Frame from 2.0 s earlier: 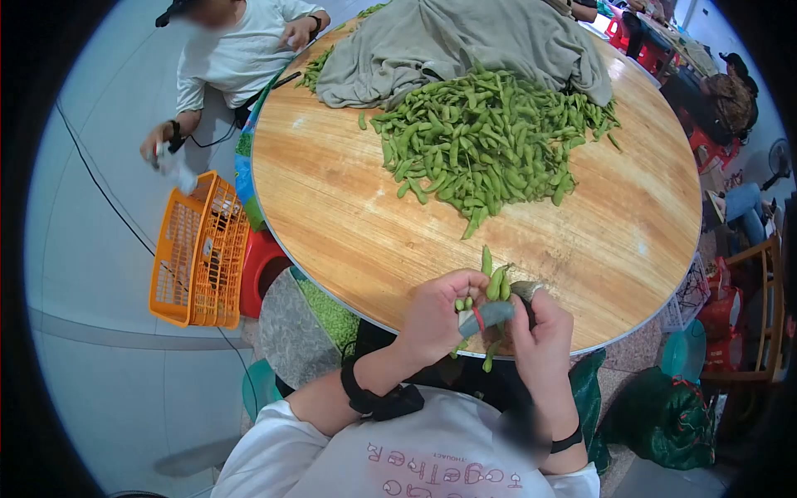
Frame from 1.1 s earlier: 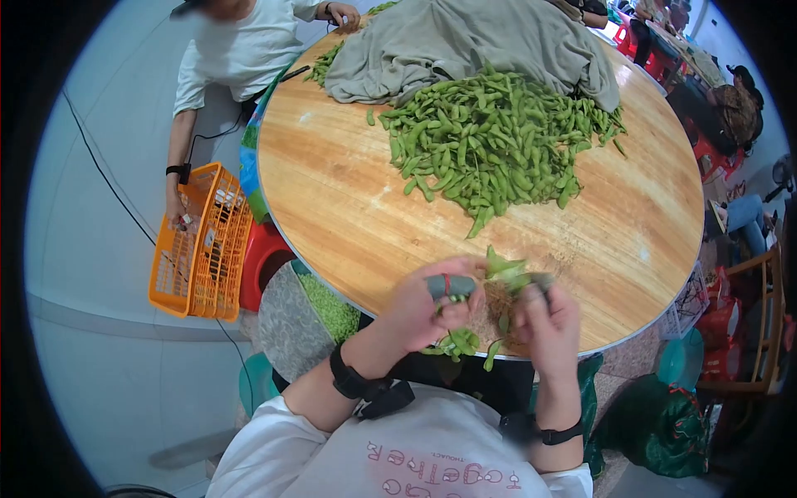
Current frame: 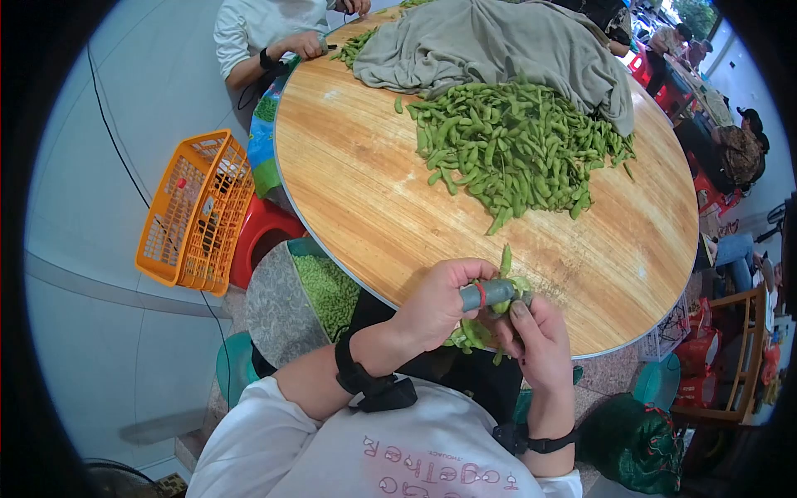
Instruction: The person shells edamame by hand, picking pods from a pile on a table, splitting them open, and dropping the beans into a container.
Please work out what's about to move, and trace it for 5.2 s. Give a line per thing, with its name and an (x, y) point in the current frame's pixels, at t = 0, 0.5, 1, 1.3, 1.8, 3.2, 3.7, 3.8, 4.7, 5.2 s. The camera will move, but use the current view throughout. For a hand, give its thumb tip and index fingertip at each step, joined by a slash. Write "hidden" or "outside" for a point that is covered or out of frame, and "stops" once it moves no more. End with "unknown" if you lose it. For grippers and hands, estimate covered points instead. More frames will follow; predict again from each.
green edamame pod: (508, 296) (513, 310) (512, 288) (497, 267) (467, 317) hidden hidden hidden hidden hidden
green edamame pod: (506, 259) (506, 259) (506, 259) (506, 259) (506, 259) (490, 271) (491, 296) (491, 300) (490, 268) hidden
handful of shelled beans: (472, 291) (479, 294) (475, 283) (461, 283) (439, 284) hidden hidden (464, 283) hidden hidden
left hand: (499, 296)/(504, 288) (508, 310)/(512, 303) (506, 303)/(503, 278) (480, 278)/(489, 268) (467, 292)/(469, 280) (465, 263)/(483, 255) (491, 285)/(488, 273) (492, 292)/(490, 279) (483, 268)/(503, 258) (501, 350)/(514, 347)
right hand: (519, 301)/(504, 316) (517, 314)/(504, 324) (515, 300)/(519, 315) (486, 294)/(482, 304) (603, 254)/(609, 253) (495, 279)/(497, 286) (508, 310)/(499, 333) (509, 309)/(500, 331) (594, 185)/(600, 192) (550, 261)/(564, 252)

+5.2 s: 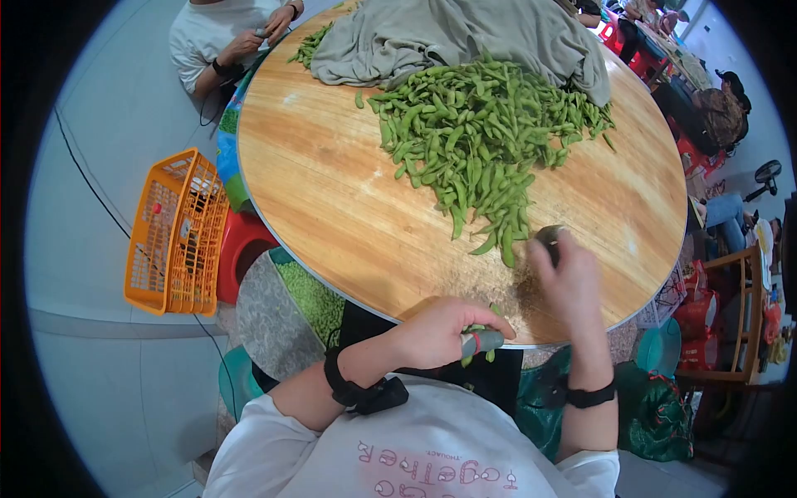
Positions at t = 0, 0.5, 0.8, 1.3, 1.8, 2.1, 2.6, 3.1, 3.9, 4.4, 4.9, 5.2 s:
green edamame pod: hidden (493, 289) (485, 284) (488, 278) (501, 281) (489, 318) hidden hidden hidden hidden hidden hidden
green edamame pod: hidden hidden hidden hidden hidden hidden (477, 229) (474, 254) (479, 294) (475, 272) (487, 253) (469, 249)
handful of shelled beans: hidden hidden (452, 279) (468, 283) hidden hidden hidden hidden hidden (443, 273) (440, 265) (438, 260)
left hand: (488, 346)/(502, 342) (481, 281)/(495, 274) (487, 279)/(486, 274) (501, 304)/(498, 285) (496, 295)/(515, 249) (471, 316)/(506, 254) (419, 260)/(425, 255) (469, 274)/(476, 244) (479, 278)/(482, 294) (473, 290)/(481, 271) (478, 259)/(492, 237) (467, 242)/(477, 228)
right hand: (531, 248)/(547, 236) (506, 292)/(496, 309) (509, 296)/(497, 317) (504, 297)/(498, 307) (546, 268)/(534, 274) (504, 294)/(503, 300) (481, 259)/(482, 239) (483, 258)/(487, 255) (489, 295)/(479, 297) (493, 283)/(483, 299) (503, 239)/(501, 243) (491, 229)/(487, 236)

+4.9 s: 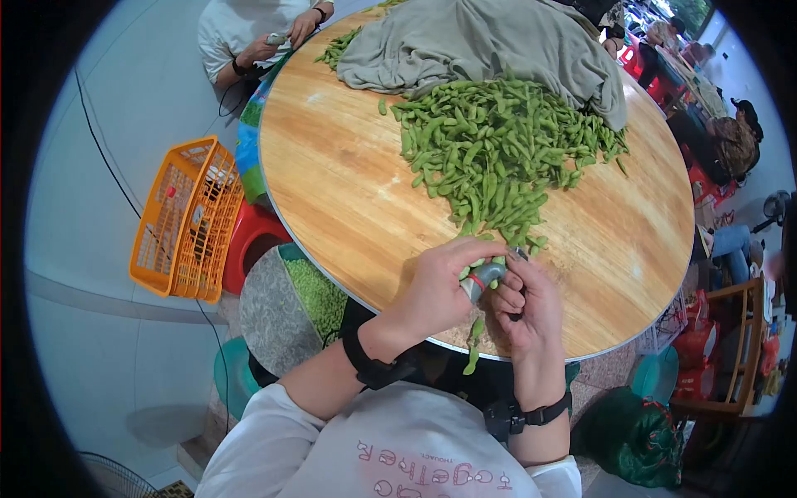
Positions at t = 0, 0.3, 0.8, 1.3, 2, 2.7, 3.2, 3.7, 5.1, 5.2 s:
green edamame pod: (496, 266) (479, 261) (491, 320) hidden hidden hidden hidden hidden hidden hidden
green edamame pod: hidden hidden hidden (536, 250) (531, 261) (510, 291) (508, 297) (488, 286) hidden hidden
green edamame pod: hidden hidden hidden hidden hidden (525, 258) (525, 258) (524, 259) (501, 304) (497, 309)
handful of shelled beans: (450, 274) (448, 269) (446, 261) hidden hidden (478, 278) (482, 287) hidden (468, 285) (467, 287)
left hand: (487, 271)/(503, 251) (478, 254)/(488, 241) (447, 233)/(456, 233) (478, 287)/(497, 266) (486, 284)/(506, 273) (504, 282)/(507, 276) (510, 307)/(511, 292) (477, 283)/(489, 273) (492, 306)/(492, 285) (490, 310)/(488, 287)
right hand: (512, 254)/(511, 258) (501, 244)/(497, 250) (496, 322)/(490, 317) (549, 263)/(555, 259) (539, 259)/(546, 259) (522, 291)/(513, 311) (515, 302)/(504, 309) (520, 265)/(533, 263) (513, 305)/(510, 329) (509, 308)/(507, 329)

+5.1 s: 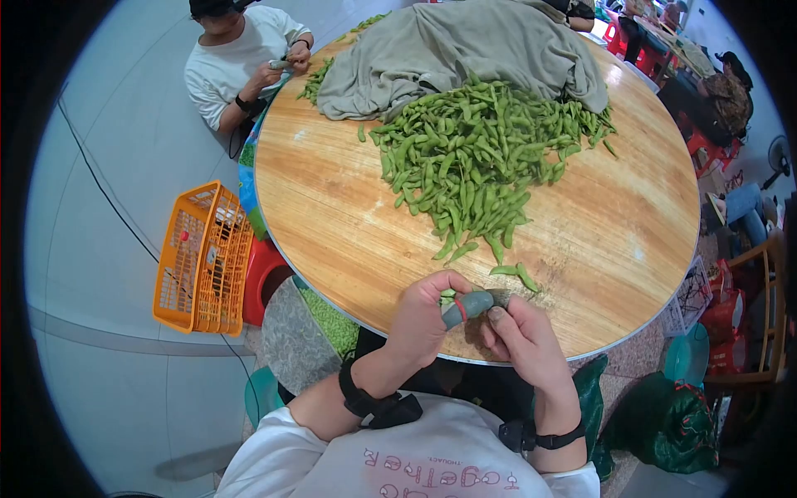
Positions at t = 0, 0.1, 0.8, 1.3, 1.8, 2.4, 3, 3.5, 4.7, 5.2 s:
green edamame pod: (478, 311) (475, 316) (469, 311) (446, 291) hidden hidden hidden hidden hidden hidden
green edamame pod: (503, 270) (503, 270) (503, 270) (503, 270) (499, 262) (482, 304) (472, 378) hidden hidden hidden
green edamame pod: (527, 279) (527, 279) (527, 279) (527, 279) (527, 279) (527, 279) (528, 275) (504, 305) (481, 299) (478, 317)
handful of shelled beans: (447, 296) (447, 298) (455, 306) (430, 285) (435, 293) (440, 294) (440, 358) (455, 315) (450, 304) (438, 303)
left hand: (474, 313)/(471, 293) (473, 318)/(468, 296) (483, 319)/(482, 309) (448, 289)/(461, 285) (463, 296)/(474, 288) (472, 300)/(475, 291) (458, 378)/(454, 373) (486, 318)/(495, 294) (477, 318)/(486, 281) (467, 321)/(483, 294)
right hand: (494, 311)/(494, 335) (491, 314)/(492, 335) (488, 324)/(496, 329) (464, 308)/(467, 302) (509, 275)/(515, 267) (498, 316)/(495, 336) (541, 287)/(547, 287) (509, 302)/(499, 311) (504, 303)/(496, 309) (496, 293)/(501, 302)

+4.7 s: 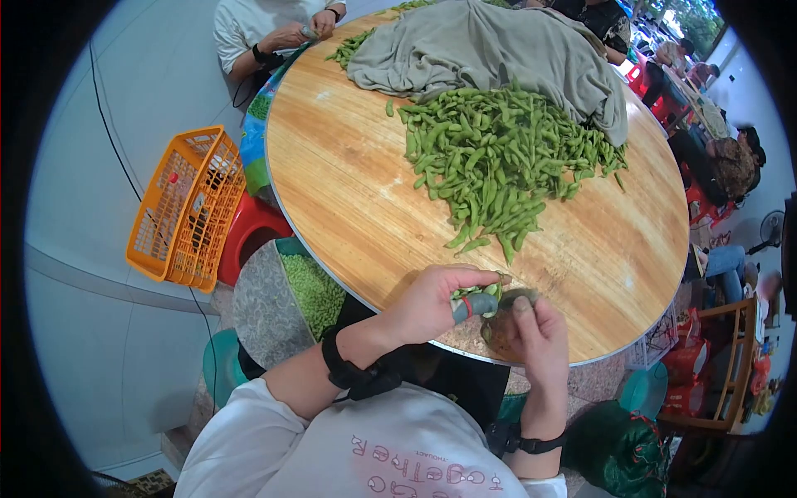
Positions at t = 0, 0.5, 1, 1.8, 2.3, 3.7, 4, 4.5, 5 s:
green edamame pod: (494, 294) (492, 311) hidden hidden hidden hidden hidden hidden hidden
green edamame pod: hidden hidden (480, 239) (492, 306) (514, 306) (443, 304) (440, 273) hidden hidden
green edamame pod: hidden hidden hidden hidden hidden hidden hidden (472, 264) (467, 300)
handful of shelled beans: (463, 294) (455, 290) (262, 264) hidden hidden hidden hidden hidden hidden
left hand: (488, 312)/(502, 277) (479, 313)/(502, 289) (254, 250)/(260, 245) (484, 300)/(493, 293) (517, 295)/(515, 297) (433, 290)/(445, 284) (428, 278)/(437, 268) (451, 300)/(462, 281) (466, 293)/(471, 287)
right hand: (516, 302)/(505, 306) (512, 290)/(515, 300) (487, 258)/(496, 250) (502, 307)/(484, 312) (524, 308)/(512, 321) (455, 303)/(446, 314) (449, 275)/(451, 290) (481, 270)/(484, 265) (487, 309)/(479, 330)

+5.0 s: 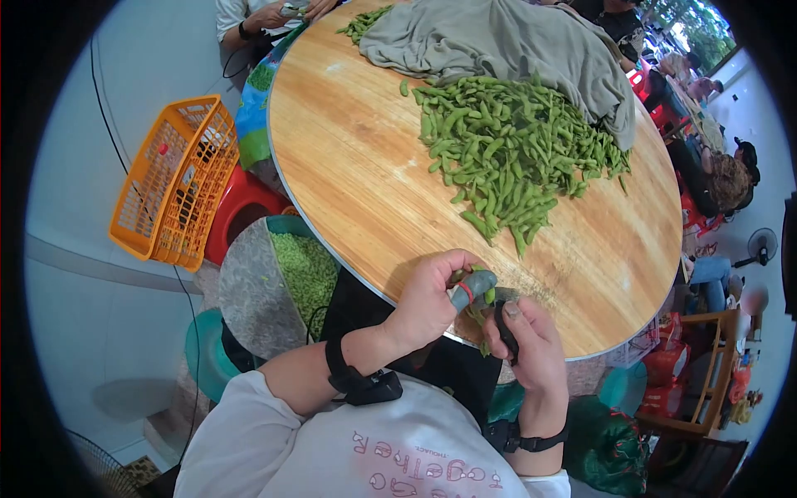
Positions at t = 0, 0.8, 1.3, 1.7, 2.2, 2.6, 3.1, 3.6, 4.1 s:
green edamame pod: (488, 293) (498, 275) hidden hidden hidden hidden hidden hidden hidden
green edamame pod: hidden hidden (494, 269) (497, 295) (494, 311) (488, 260) (490, 297) (495, 338) hidden
left hand: (487, 285)/(492, 279) (494, 292)/(504, 272) (488, 297)/(508, 278) (496, 283)/(501, 277) (500, 308)/(496, 302) (480, 275)/(490, 255) (474, 295)/(488, 272) (489, 336)/(502, 323) (459, 263)/(464, 259)
right hand: (508, 303)/(498, 324) (510, 295)/(499, 304) (504, 290)/(513, 294) (520, 300)/(503, 317) (503, 311)/(492, 320) (502, 275)/(491, 284) (499, 293)/(494, 291) (511, 307)/(510, 320) (509, 276)/(513, 281)

